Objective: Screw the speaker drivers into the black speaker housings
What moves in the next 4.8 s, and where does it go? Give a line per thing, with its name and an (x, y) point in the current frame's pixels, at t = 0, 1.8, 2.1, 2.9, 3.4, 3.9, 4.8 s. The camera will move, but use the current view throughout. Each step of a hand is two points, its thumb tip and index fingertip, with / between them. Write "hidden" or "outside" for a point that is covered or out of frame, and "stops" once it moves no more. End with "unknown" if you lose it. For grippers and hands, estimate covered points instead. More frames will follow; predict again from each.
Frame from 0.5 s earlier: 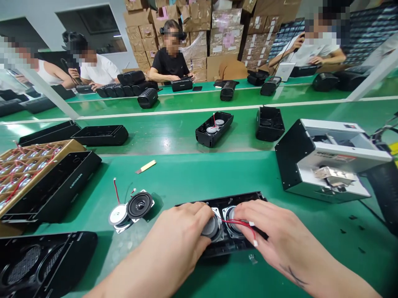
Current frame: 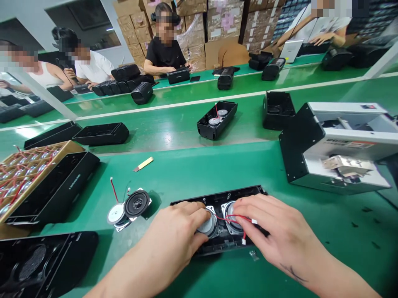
silver speaker driver with red wire: (235, 217) (274, 217) stops
black speaker housing: (221, 221) (247, 218) (249, 216) (251, 217) (256, 217) (256, 218) (251, 216)
black electric screwdriver: hidden hidden hidden hidden hidden outside (366, 138)
left hand: (203, 237)/(211, 226) (251, 240)/(270, 216) (249, 236)/(278, 214) (252, 237)/(277, 215) (266, 245)/(280, 218) (263, 237)/(280, 217) (252, 234)/(276, 216)

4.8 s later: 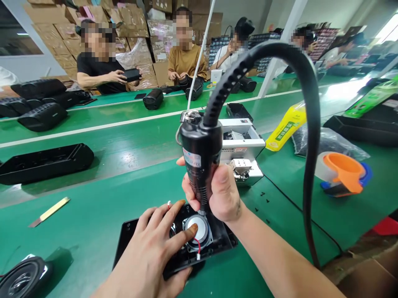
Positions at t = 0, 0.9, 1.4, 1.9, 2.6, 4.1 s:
black speaker housing: (177, 240) (176, 243) (180, 242) (181, 244) (180, 243) (171, 247)
black electric screwdriver: (201, 161) (314, 102) (243, 140) (174, 178) (162, 169) (276, 128)
left hand: (179, 260)/(196, 232) (176, 256)/(186, 223) (163, 280)/(189, 237) (175, 281)/(187, 238) (175, 281)/(185, 236) (143, 282)/(155, 240)

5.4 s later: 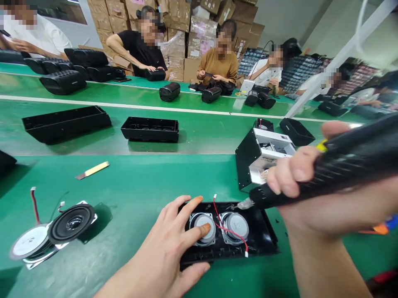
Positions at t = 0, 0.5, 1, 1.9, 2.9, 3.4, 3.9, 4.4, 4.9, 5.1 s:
black electric screwdriver: hidden (282, 156) (269, 157) (250, 170) outside (351, 147) (289, 154) (222, 160) (217, 161) (214, 162)
left hand: (195, 259)/(208, 233) (199, 252)/(209, 232) (200, 251)/(210, 231) (199, 249)/(212, 225) (192, 253)/(199, 224) (189, 260)/(202, 233) (190, 276)/(203, 235) stops

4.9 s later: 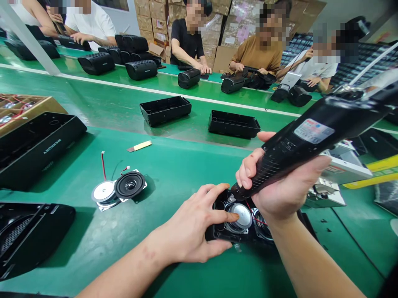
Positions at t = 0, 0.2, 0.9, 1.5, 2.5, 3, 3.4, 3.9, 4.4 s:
black speaker housing: (256, 223) (256, 223) (263, 222) (254, 217) (263, 219) (261, 221) stops
black electric screwdriver: (298, 147) (293, 148) (280, 159) hidden outside outside outside outside outside
left hand: (226, 250)/(241, 220) (227, 249)/(241, 220) (222, 245)/(242, 219) (234, 219)/(245, 207) (263, 218)/(279, 226) (283, 254)/(284, 228) (275, 255)/(280, 227) stops
right hand: (342, 149)/(259, 137) (337, 153)/(254, 143) (311, 174)/(244, 153) unknown

